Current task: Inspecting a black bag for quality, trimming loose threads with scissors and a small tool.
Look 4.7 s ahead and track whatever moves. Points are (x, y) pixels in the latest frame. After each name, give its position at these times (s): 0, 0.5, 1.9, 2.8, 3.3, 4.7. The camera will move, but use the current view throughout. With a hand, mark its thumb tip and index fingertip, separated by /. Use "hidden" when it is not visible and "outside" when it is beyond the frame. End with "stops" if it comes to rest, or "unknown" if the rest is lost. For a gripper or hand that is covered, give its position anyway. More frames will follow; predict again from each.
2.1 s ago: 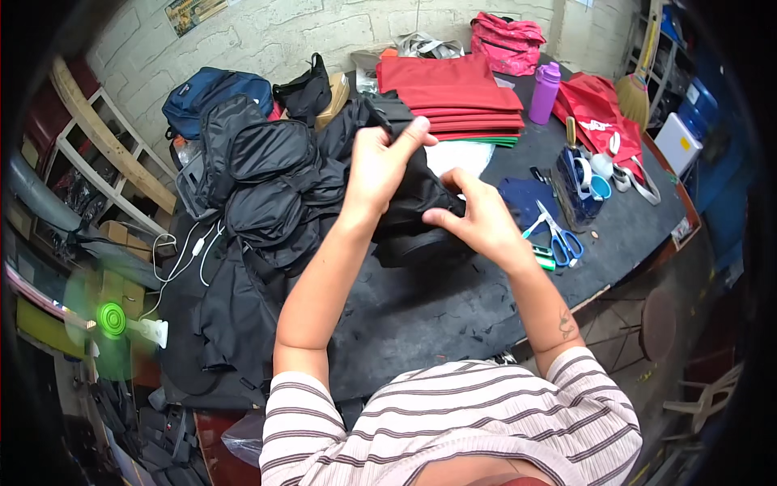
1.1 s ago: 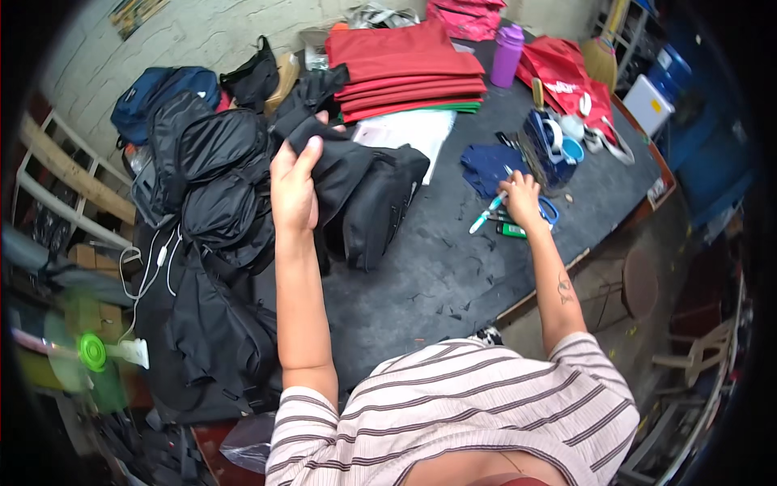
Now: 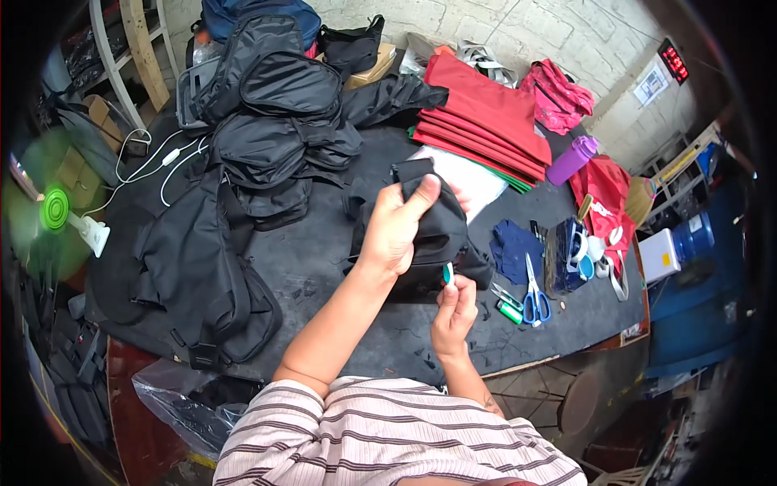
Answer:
black Yamaha sling bag: (431, 243) (445, 249) (442, 273) (437, 274) (434, 259) (443, 259)
teal and white toothbrush: (448, 275) (450, 287) hidden hidden (448, 295) (476, 286)
left hand: (433, 174)/(454, 191) (433, 200)/(457, 206) (480, 231)/(480, 232) (477, 222)/(477, 236) (445, 192)/(455, 202) (440, 201)/(458, 195)
right hand: (451, 283)/(448, 284) (450, 287)/(443, 291) (474, 301)/(465, 314) (458, 306)/(456, 307) (449, 302)/(451, 300) (471, 291)/(467, 293)

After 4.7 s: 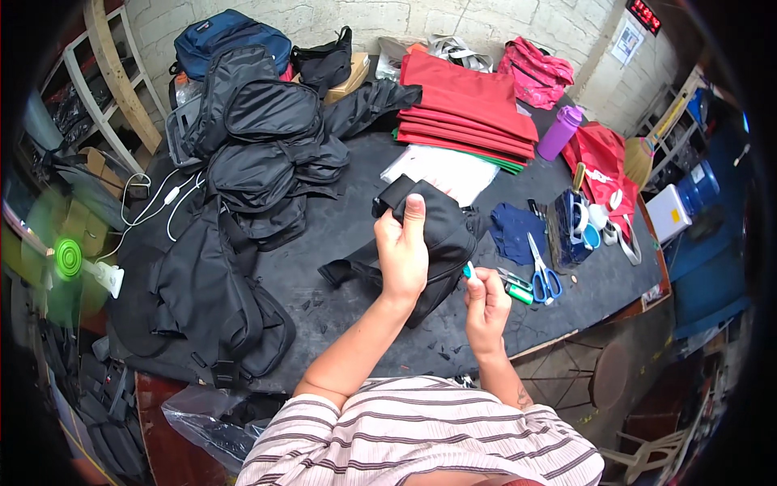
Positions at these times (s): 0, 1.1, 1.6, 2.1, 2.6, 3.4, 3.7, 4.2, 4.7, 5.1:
black Yamaha sling bag: (431, 249) (436, 265) (440, 263) (427, 250) (426, 223) (442, 239) (452, 248) (444, 238) (430, 235) (409, 239)
teal and white toothbrush: (469, 271) hidden hidden (455, 265) (496, 225) (457, 266) (458, 269) (460, 274) (450, 277) (442, 279)
left hand: (417, 194)/(437, 186) (443, 197)/(453, 209) (446, 200)/(457, 209) (518, 179)/(493, 178) (410, 153)/(409, 185) (433, 170)/(451, 177) (443, 187)/(464, 196) (434, 189)/(452, 198) (427, 192)/(426, 221) (404, 178)/(423, 191)
right hand: (469, 277)/(466, 279) (458, 290)/(456, 292) (469, 282)/(469, 296) (475, 269)/(485, 271) (504, 253)/(490, 257) (462, 271)/(449, 277) (455, 279)/(452, 294) (465, 273)/(455, 287) (470, 266)/(466, 279) (445, 281)/(444, 280)

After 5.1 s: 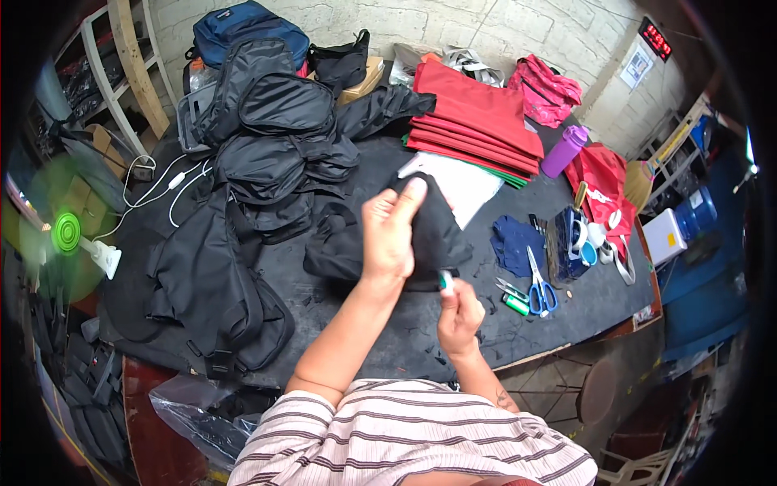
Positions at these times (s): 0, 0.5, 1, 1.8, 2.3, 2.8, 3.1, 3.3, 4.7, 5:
black Yamaha sling bag: (419, 241) (435, 238) (446, 257) (437, 249) (436, 255) (460, 249) (450, 242) (431, 240) (459, 239) (446, 231)
teal and white toothbrush: (446, 283) (463, 274) (463, 278) (463, 283) (461, 280) (459, 276) (458, 274) (457, 273) hidden (477, 262)
left hand: (419, 182)/(435, 195) (429, 200)/(415, 236) (483, 225)/(480, 224) (454, 182)/(462, 195) (459, 195)/(460, 205) (445, 189)/(467, 207) (437, 187)/(457, 199) (417, 174)/(435, 177) (440, 179)/(460, 186) (455, 178)/(459, 177)
right hand: (449, 285)/(447, 284) (467, 274)/(454, 287) (487, 284)/(478, 297) (466, 286)/(465, 289) (466, 277)/(458, 292) (471, 273)/(469, 292) (476, 267)/(460, 282) (461, 279)/(458, 282) (475, 255)/(466, 273) (480, 258)/(476, 267)

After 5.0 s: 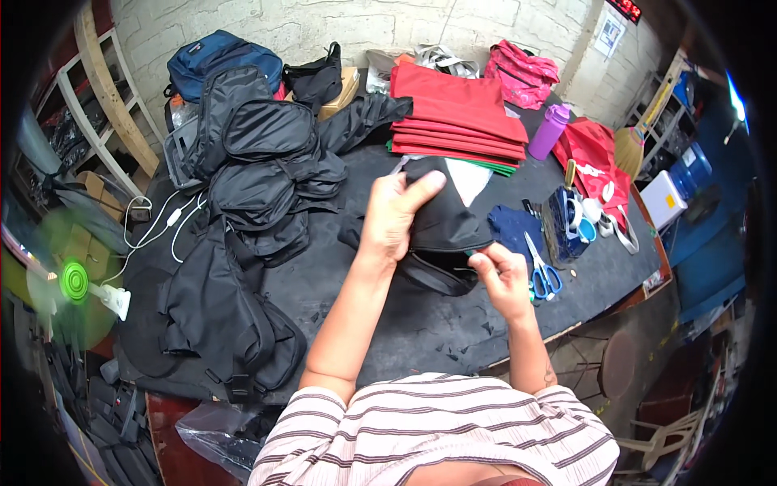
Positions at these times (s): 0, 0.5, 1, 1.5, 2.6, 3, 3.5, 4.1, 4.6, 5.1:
black Yamaha sling bag: (437, 231) (414, 181) (424, 199) (420, 227) (387, 218) (398, 219) (400, 218) (397, 216) (408, 227) (430, 235)
teal and white toothbrush: (471, 256) (516, 224) (515, 232) (512, 242) stops
small green-handled thread snips: (519, 274) (519, 274) (519, 274) (519, 274) (519, 274) (519, 274) (519, 274) (518, 267) (518, 264) (484, 234)
left hand: (439, 178)/(443, 177) (334, 125)/(360, 117) (367, 187)/(371, 202) (390, 221)/(403, 219) (343, 209)/(354, 202) (355, 217)/(372, 208) (372, 232)/(388, 224) (377, 240)/(380, 226) (407, 233)/(409, 226) (418, 229)/(424, 217)
right hand: (475, 251)/(473, 261) (522, 251)/(524, 256) (478, 194)/(468, 169) (476, 247)/(467, 234) (466, 321)/(497, 297) (491, 299)/(519, 281) (494, 333)/(522, 312) (522, 265)/(520, 257) (525, 267)/(522, 260) (462, 243)/(460, 222)

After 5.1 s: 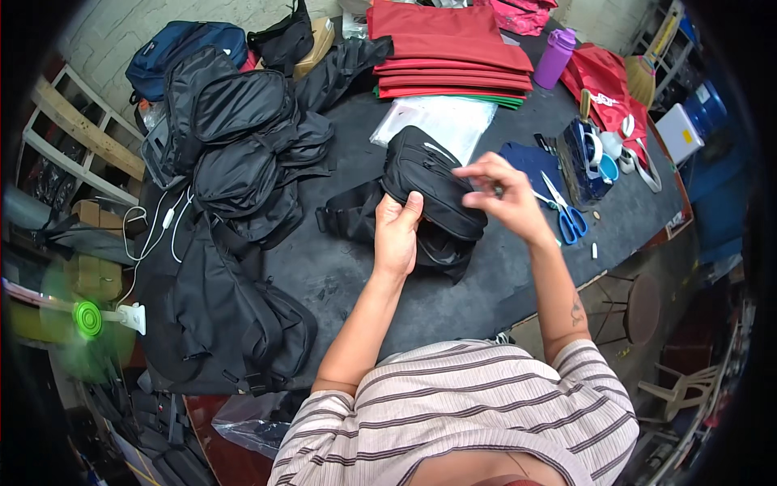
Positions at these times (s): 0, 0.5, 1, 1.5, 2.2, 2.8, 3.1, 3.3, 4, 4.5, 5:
black Yamaha sling bag: (431, 194) (426, 194) (428, 187) (432, 194) (428, 202) (429, 217) (425, 198) (426, 193) (409, 181) (410, 186) (393, 180)
small green-handled thread snips: (495, 190) (491, 170) (469, 186) (419, 197) (415, 184) (426, 191) (474, 206) (483, 201) (451, 212) (475, 193) (447, 195)
left hand: (416, 189)/(422, 174) (404, 175)/(401, 169) (390, 186)/(388, 183) (383, 188)/(384, 191) (386, 189)/(374, 178) (393, 189)/(375, 167) (397, 183)/(393, 161) (431, 197)/(401, 158) (440, 190)/(407, 156) (433, 187)/(399, 160) (415, 207)/(415, 194)
right hand: (470, 199)/(466, 174) (476, 164)/(468, 177) (446, 187)/(450, 179) (423, 206)/(423, 187) (418, 182)/(422, 171) (423, 187)/(430, 178) (443, 238)/(457, 184) (453, 216)/(457, 186) (458, 203)/(460, 189) (457, 192)/(459, 181) (425, 200)/(428, 201)

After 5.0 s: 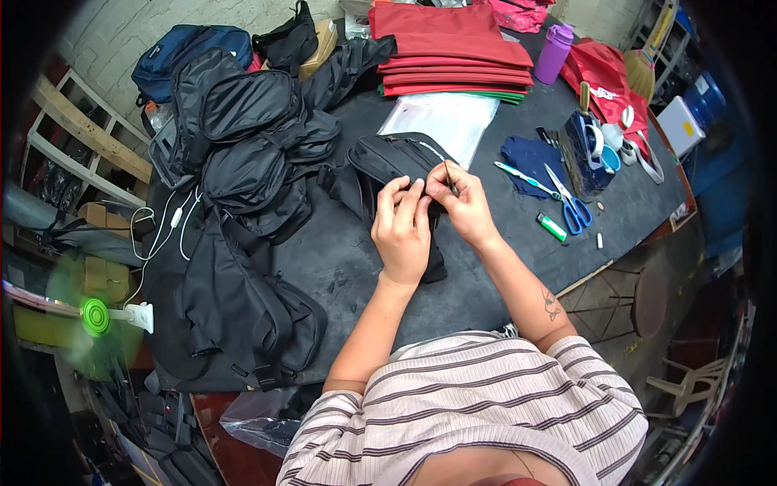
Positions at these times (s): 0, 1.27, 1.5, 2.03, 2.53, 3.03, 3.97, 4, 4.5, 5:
black Yamaha sling bag: (398, 173) (406, 170) (411, 176) (410, 187) (409, 187) (458, 116) (410, 176) (413, 176) (401, 171) (419, 169)
small green-handled thread snips: (450, 181) (439, 174) (461, 165) (461, 167) (462, 169) (532, 182) (522, 170) (522, 165) (464, 129) (500, 136)
left hand: (420, 198)/(420, 185) (390, 185)/(388, 184) (392, 177)/(391, 164) (413, 176)/(388, 157) (389, 165)/(387, 153) (391, 166)/(420, 144) (407, 209)/(429, 176) (414, 212)/(435, 179) (473, 200)/(488, 169) (483, 178)/(495, 150)
right hand: (429, 191)/(433, 192) (439, 186)/(445, 168) (444, 171)/(447, 156) (444, 165)/(444, 155) (473, 172)/(481, 162) (530, 160)/(517, 171) (488, 182)/(493, 186) (488, 172)/(492, 173) (448, 129)/(443, 133) (473, 135)/(484, 124)

